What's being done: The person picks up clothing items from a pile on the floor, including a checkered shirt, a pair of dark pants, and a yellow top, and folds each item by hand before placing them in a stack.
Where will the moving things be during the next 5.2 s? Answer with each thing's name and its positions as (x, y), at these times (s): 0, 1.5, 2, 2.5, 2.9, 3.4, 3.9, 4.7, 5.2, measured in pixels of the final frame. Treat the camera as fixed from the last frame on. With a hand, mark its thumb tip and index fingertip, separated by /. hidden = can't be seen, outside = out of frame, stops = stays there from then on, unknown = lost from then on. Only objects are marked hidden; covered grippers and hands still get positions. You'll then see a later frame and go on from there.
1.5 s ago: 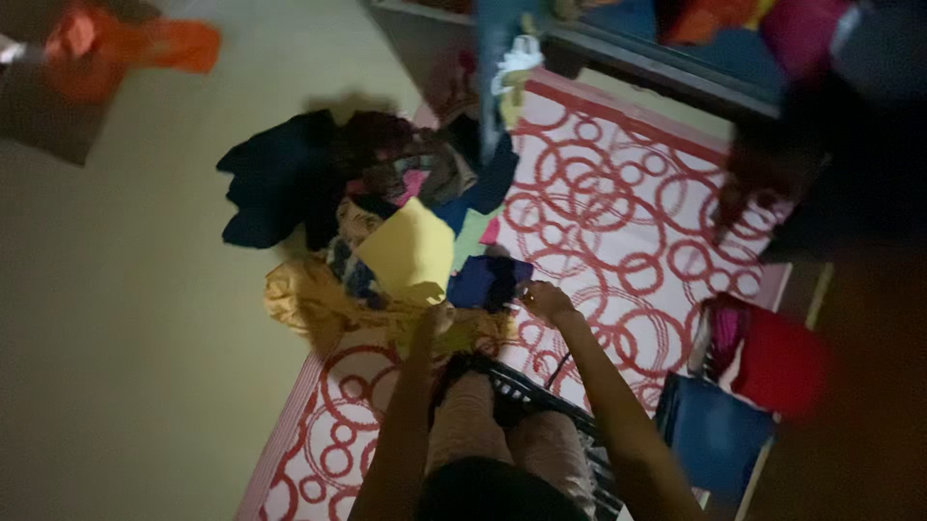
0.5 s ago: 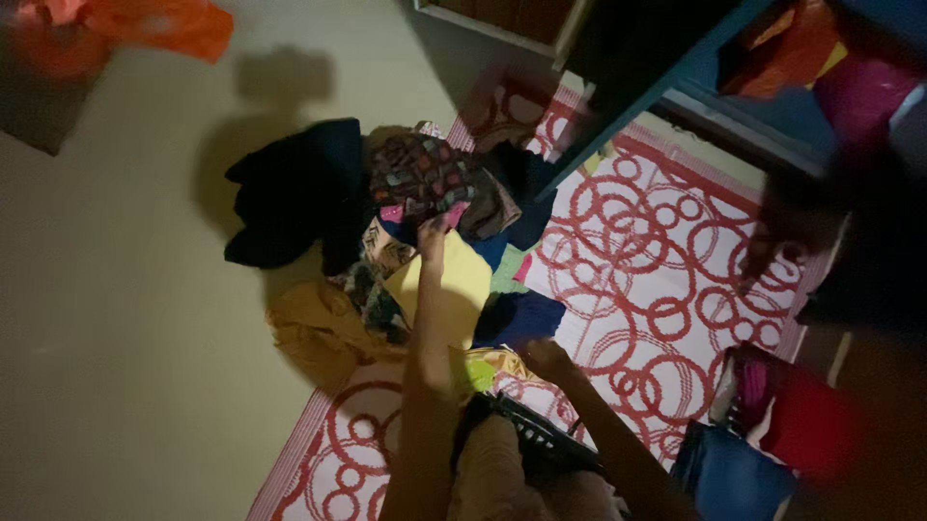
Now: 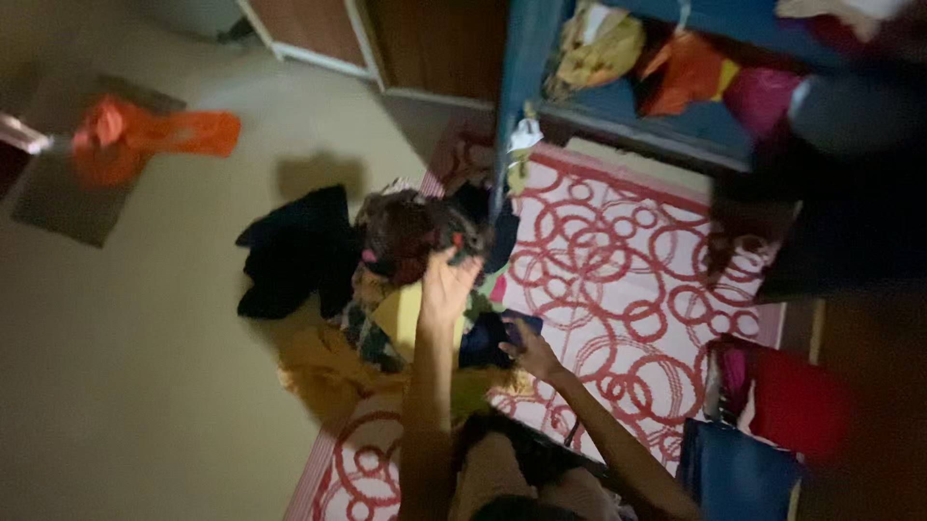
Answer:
dark checkered shirt with red squares: (423, 234) (795, 341) (814, 348) (860, 416) (781, 328) (728, 307) (856, 434) (753, 393) (763, 378)
left hand: (452, 252)/(457, 242) (668, 176)/(695, 187) (728, 188)/(723, 189) (762, 303)/(800, 258) (733, 234)/(750, 214) (578, 170)/(597, 157) (682, 324)/(708, 277) (725, 309)/(752, 254) (714, 313)/(781, 253)
right hand: (501, 346)/(506, 320) (904, 393)/(921, 392) (882, 366)/(900, 367) (882, 386)/(920, 353) (732, 362)/(742, 350) (871, 349)/(856, 345) outside/(924, 279) (806, 372)/(807, 334) (684, 350)/(708, 323)

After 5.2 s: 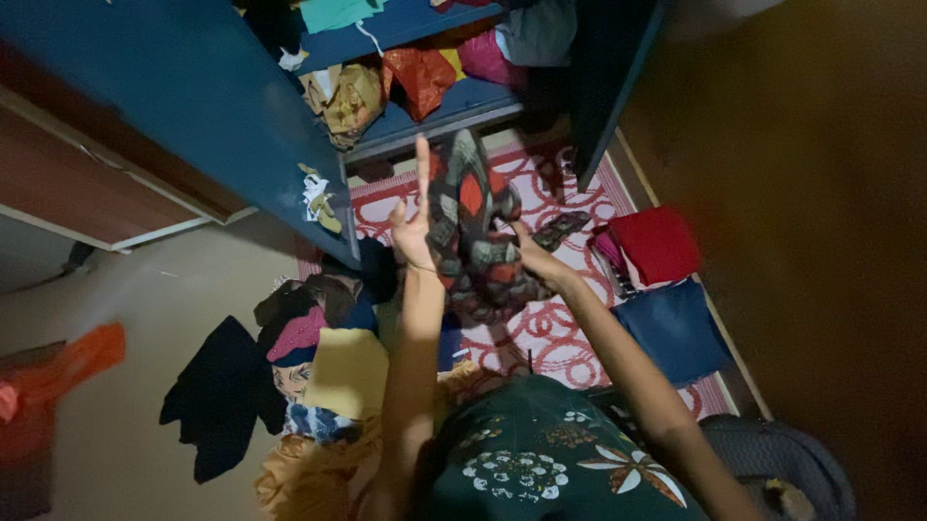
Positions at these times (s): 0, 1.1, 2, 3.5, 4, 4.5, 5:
dark checkered shirt with red squares: (481, 224) (513, 282) (477, 235) (453, 205) (471, 238) (501, 232) (492, 241)
left hand: (396, 207)/(423, 145) (448, 239)/(494, 230) (429, 170)/(448, 129) (338, 132)/(353, 84) (320, 157)/(355, 126) (389, 228)/(408, 228) (392, 221)/(406, 204)
right hand: (498, 246)/(512, 217) (510, 217)/(509, 236) (522, 224)/(516, 210) (586, 234)/(594, 213) (604, 197)/(600, 179) (557, 168)/(559, 123) (589, 160)/(592, 114)

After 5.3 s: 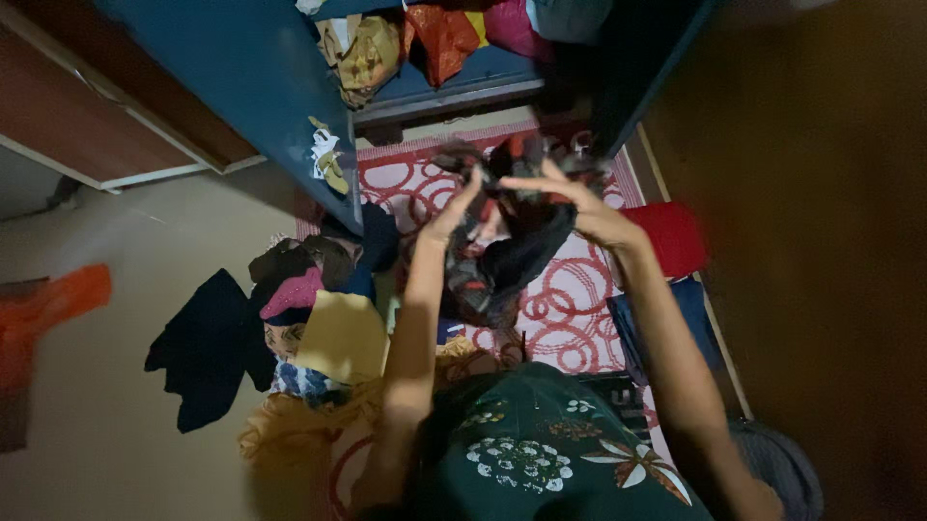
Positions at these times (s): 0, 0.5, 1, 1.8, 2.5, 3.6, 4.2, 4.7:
dark checkered shirt with red squares: (510, 232) (525, 241) (539, 217) (494, 213) (517, 191) (533, 231) (495, 189) (520, 217)
left hand: (473, 178)/(497, 211) (495, 200)/(508, 196) (523, 203)/(526, 196) (487, 158)/(497, 155) (435, 185)/(446, 174) (524, 178)/(528, 158) (464, 152)/(471, 127) (522, 167)/(527, 147)
right hand: (554, 216)/(515, 187) (574, 208)/(537, 206) (599, 175)/(556, 180) (514, 203)/(524, 182) (590, 120)/(592, 144) (540, 145)/(568, 143) (566, 152)/(570, 141) (570, 137)/(557, 120)

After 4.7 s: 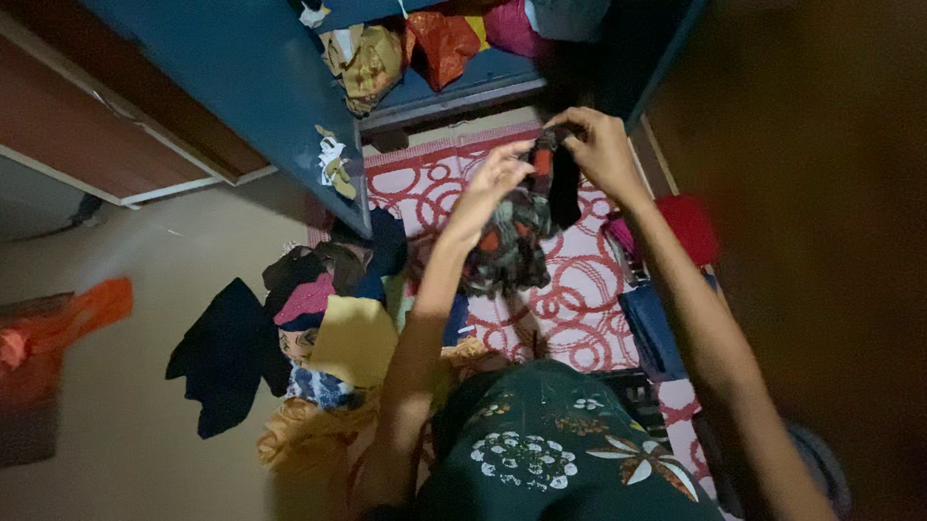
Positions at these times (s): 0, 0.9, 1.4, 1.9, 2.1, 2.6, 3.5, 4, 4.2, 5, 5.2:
dark checkered shirt with red squares: (521, 220) (524, 196) (482, 194) (491, 191) (520, 160) (516, 195) (532, 253) (531, 244) (524, 243) (495, 200) (498, 190)
left hand: (521, 170)/(526, 151) (518, 122)/(509, 140) (438, 91)/(424, 106) (387, 82)/(384, 114) (399, 107)/(396, 117) (472, 147)/(477, 147) (504, 184)/(519, 183) (518, 186)/(524, 185) (509, 179)/(520, 175) (494, 137)/(502, 140) (484, 165)/(474, 120)
right hand: (568, 139)/(554, 122) (540, 184)/(558, 151) (574, 204)/(570, 193) (634, 215)/(625, 203) (658, 158)/(646, 150) (550, 148)/(558, 151) (511, 192)/(505, 180) (521, 183)/(523, 144) (507, 208)/(509, 165) (500, 173)/(485, 130) (506, 134)/(496, 114)

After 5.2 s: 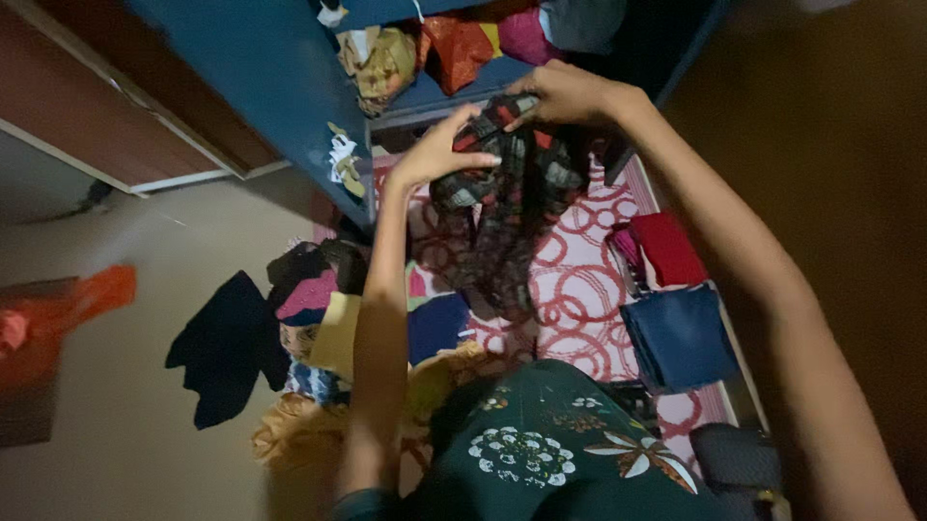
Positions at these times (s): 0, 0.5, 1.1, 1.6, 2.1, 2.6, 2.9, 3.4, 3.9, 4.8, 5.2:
dark checkered shirt with red squares: (507, 185) (526, 127) (528, 136) (546, 115) (552, 120) (564, 126) (540, 128) (515, 145) (500, 114) (493, 299) (489, 326)
left hand: (495, 160)/(487, 117) (466, 171)/(446, 148) (446, 161)/(444, 159) (470, 166)/(477, 169) (497, 172)/(486, 173) (430, 133)/(425, 116) (421, 121)/(424, 110) (453, 129)/(446, 115) (443, 116)/(438, 98) (441, 403)/(436, 386) (398, 382)/(398, 373)
right hand: (517, 131)/(509, 111) (539, 51)/(516, 35) (549, 35)/(538, 33) (559, 22)/(538, 5) (548, 38)/(535, 22) (583, 46)/(568, 19) (558, 70)/(555, 44) (562, 93)/(553, 56) (562, 78)/(559, 58) (522, 371)/(517, 360) (511, 393)/(513, 387)

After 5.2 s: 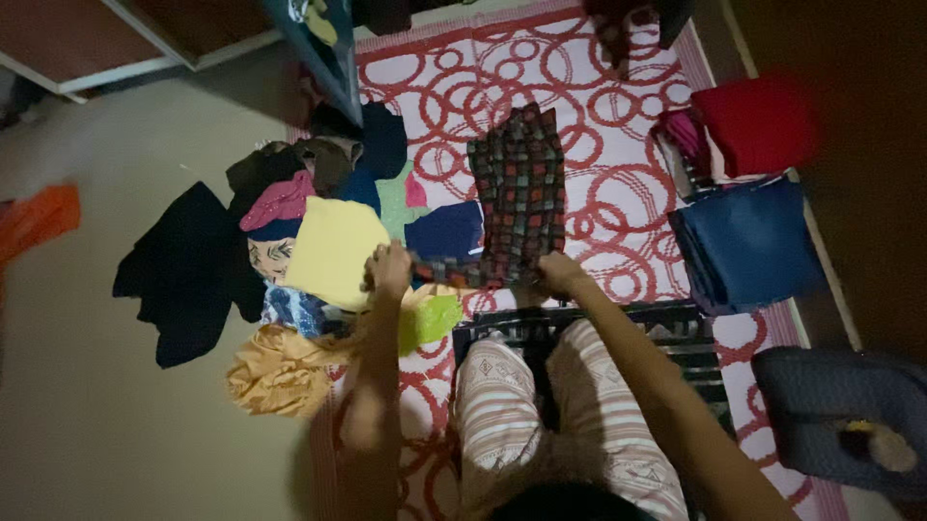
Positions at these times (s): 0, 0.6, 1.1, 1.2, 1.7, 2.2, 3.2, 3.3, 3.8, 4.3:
dark checkered shirt with red squares: (519, 203) (516, 175) (514, 157) (513, 157) (516, 158) (519, 150) (516, 139) (517, 138) (533, 94) (538, 162)
left hand: (412, 266)/(411, 257) (498, 224)/(519, 202) (523, 239)/(520, 202) (527, 228)/(519, 215) (532, 220)/(528, 221) (515, 160)/(510, 166) (504, 143)/(480, 127) (498, 137)/(471, 130) (519, 102)/(504, 98) (522, 187)/(506, 184)
right hand: (541, 281)/(543, 275) (524, 269)/(531, 266) (531, 192)/(537, 201) (531, 190)/(538, 193) (539, 215)/(550, 199) (544, 139)/(549, 130) (530, 145)/(555, 122) (532, 143)/(560, 125) (546, 99)/(550, 97) (550, 174)/(557, 183)

